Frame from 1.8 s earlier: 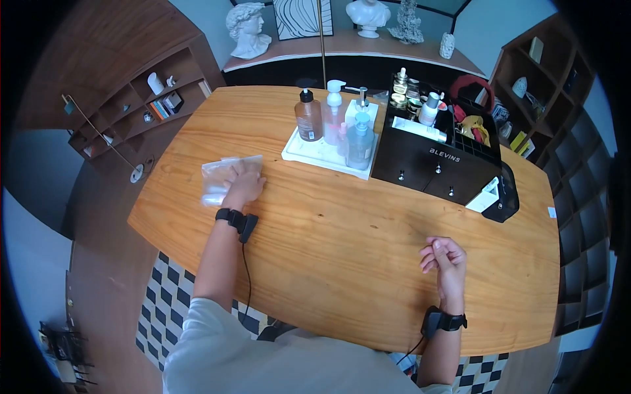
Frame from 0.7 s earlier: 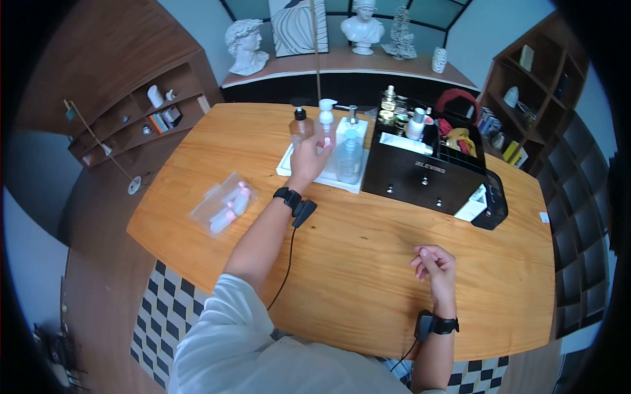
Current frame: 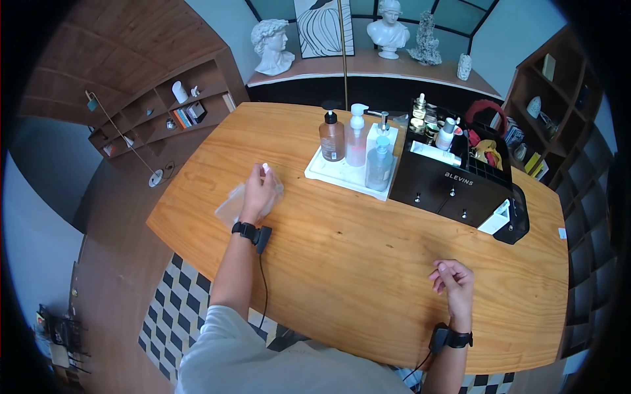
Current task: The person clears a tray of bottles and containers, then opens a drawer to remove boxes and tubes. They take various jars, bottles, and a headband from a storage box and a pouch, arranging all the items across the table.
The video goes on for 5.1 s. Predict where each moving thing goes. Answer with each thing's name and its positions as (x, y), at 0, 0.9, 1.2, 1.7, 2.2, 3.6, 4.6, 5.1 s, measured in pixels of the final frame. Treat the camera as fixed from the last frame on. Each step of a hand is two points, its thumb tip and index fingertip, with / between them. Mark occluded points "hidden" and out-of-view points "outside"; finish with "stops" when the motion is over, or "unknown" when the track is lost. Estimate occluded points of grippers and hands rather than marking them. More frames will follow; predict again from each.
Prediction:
small pink-capped spray bottle: (267, 174) (280, 171) stops
brown bottle with black pump: (331, 138) (331, 138) (333, 128) (275, 188) (265, 196) (270, 187) stops
pink bottle with white pump: (356, 139) (356, 139) (359, 141) (310, 193) (293, 214) (249, 212) stops
light blue pump bottle: (379, 165) (379, 165) (379, 165) (379, 165) (379, 165) (379, 165) (299, 217) (297, 202)
left hand: (271, 171)/(267, 169) (358, 127)/(341, 116) (357, 119)/(344, 113) (290, 173)/(286, 166) (277, 192)/(275, 185) (371, 185)/(353, 156) (298, 243)/(281, 227) (331, 235)/(325, 211)

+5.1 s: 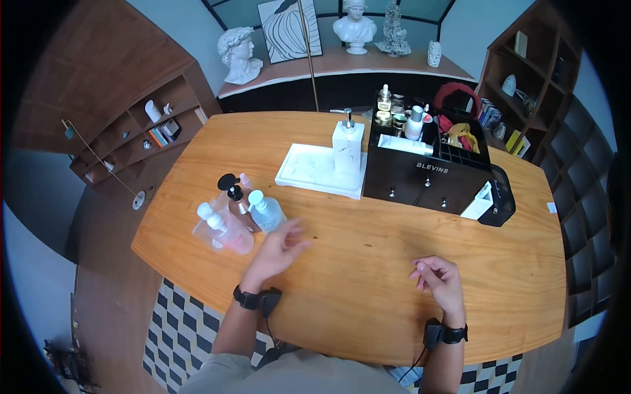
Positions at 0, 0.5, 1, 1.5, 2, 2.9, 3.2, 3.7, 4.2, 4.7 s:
white square soap dispenser: (347, 146) (354, 139) (324, 227) (257, 245) (251, 240) stops
black drawer with silver knob: (391, 189) (391, 189) (391, 189) (391, 189) (391, 189) (391, 189) (388, 212) (381, 227) stops
white square box: hidden hidden hidden hidden hidden hidden (397, 210) (391, 231) (397, 210) (294, 235)
left hand: (305, 242)/(297, 218) (360, 146)/(334, 120) (314, 247)/(279, 207) (258, 262)/(230, 241) (253, 266)/(228, 249) (338, 249)/(325, 259) (330, 251)/(322, 255) (344, 279)/(352, 253) (343, 273)/(343, 253) (328, 319)/(337, 307)
right hand: (419, 265)/(413, 266) (418, 266)/(412, 266) (417, 268)/(412, 269) (418, 264)/(413, 265) (416, 265)/(410, 266) (388, 196)/(387, 194) (381, 246)/(380, 244) (394, 245)/(395, 219) (401, 229)/(405, 195) (305, 254)/(302, 218)

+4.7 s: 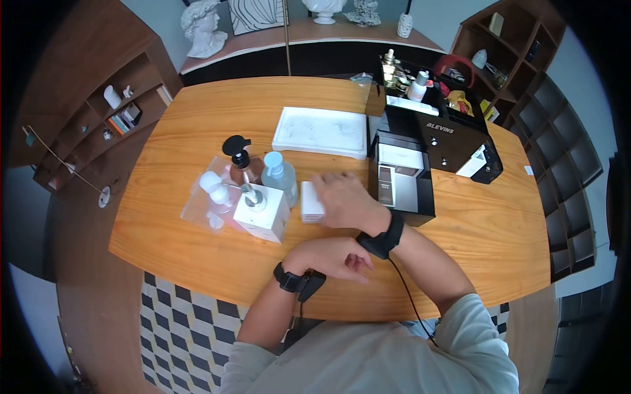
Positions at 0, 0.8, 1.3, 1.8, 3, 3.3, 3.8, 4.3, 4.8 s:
slim brown and white box: (385, 185) (387, 184) (386, 184) (386, 186) (342, 191) stops
long white box: (400, 158) (400, 158) (400, 158) (400, 158) (400, 158) (400, 158) (391, 156) (399, 166) (391, 177)
left hand: (364, 284)/(367, 270) (379, 255)/(392, 213) (377, 259)/(394, 216) (348, 222)/(342, 223) (343, 208)/(336, 219) (375, 239)/(383, 215) (373, 246)/(383, 220) stops
right hand: (322, 219)/(316, 181) (392, 179)/(400, 166) (386, 188)/(399, 175) (385, 203)/(382, 167) (373, 182)/(374, 178) (408, 187)/(402, 175) (397, 182)/(400, 151) (402, 200)/(405, 194) (405, 194)/(400, 167)

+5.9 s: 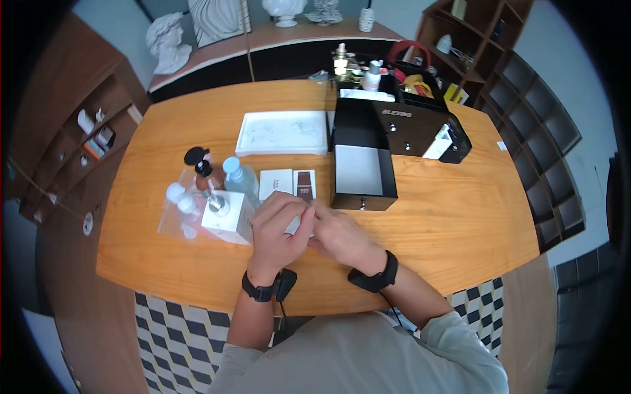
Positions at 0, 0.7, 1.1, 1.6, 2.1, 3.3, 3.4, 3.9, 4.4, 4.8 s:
black drawer with silver knob: (363, 175) (365, 147) (370, 139) (359, 139) stops
long white box: (295, 226) (267, 230) stops
pair of white tubes: (367, 96) (367, 96) (367, 96) (367, 96) (359, 94) (334, 208) (332, 215) (335, 221) stops
left hand: (308, 212)/(304, 213) (317, 230)/(318, 217) (317, 211)/(317, 188) (318, 211)/(318, 187) (315, 212)/(317, 198) (321, 222)/(319, 182) (326, 219)/(324, 186) (339, 248)/(340, 224) (328, 210)/(325, 197) (323, 202)/(322, 193)
right hand: (310, 241)/(305, 220) (366, 170)/(366, 162) (372, 114)/(372, 108) (349, 163)/(345, 149) (368, 97)/(366, 90) (330, 217)/(337, 183) (329, 215)/(339, 185) (364, 154)/(366, 146) (376, 79)/(381, 61) (360, 88)/(366, 70)

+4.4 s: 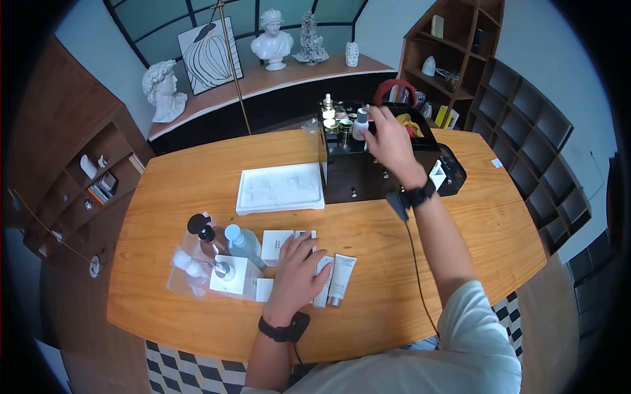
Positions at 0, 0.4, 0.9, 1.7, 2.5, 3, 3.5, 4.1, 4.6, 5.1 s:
small white bottle with silver cap: (360, 125) (359, 133) (354, 139) (355, 143) (377, 139) (370, 258) (361, 257) (353, 257) stops
pair of small gold-lidded jars: (337, 125) (337, 125) (337, 128) (334, 127) (352, 114) (339, 244) (333, 244) stops
left hand: (329, 266)/(325, 255) (323, 260)/(321, 252) (323, 262)/(321, 254) (324, 262)/(321, 254) (325, 265)/(323, 255) (337, 294)/(339, 278) (335, 278)/(330, 274) (342, 298)/(340, 288) (336, 270)/(332, 269) (332, 269)/(328, 266)
right hand: (363, 131)/(367, 111) (350, 137)/(354, 118) (347, 146)/(352, 127) (331, 144)/(330, 121) (348, 119)/(352, 105) (344, 253)/(344, 239) (349, 253)/(351, 233) (351, 270)/(341, 234) (344, 132)/(343, 110) (334, 132)/(336, 114)

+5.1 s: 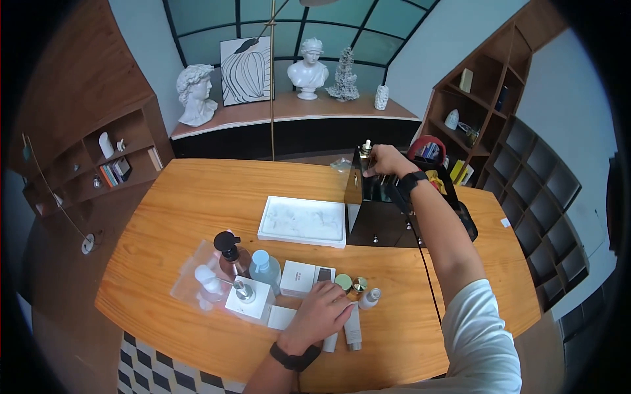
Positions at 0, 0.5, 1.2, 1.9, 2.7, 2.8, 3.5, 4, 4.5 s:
pair of gold-capped glass bottles: (368, 160) (369, 163) (369, 166) (418, 228) (369, 320) stops
dark cosmetic bottles: (394, 178) (394, 178) (394, 178) (394, 178) (394, 178) (394, 178) (389, 181) (385, 192) (384, 190)
right hand: (367, 177)/(371, 160) (380, 182)/(380, 167) (366, 183)/(370, 153) (403, 249)/(422, 204) (389, 329)/(395, 292) (412, 282)/(416, 263) (396, 180)/(381, 167) (399, 200)/(379, 185) (388, 202)/(375, 194)

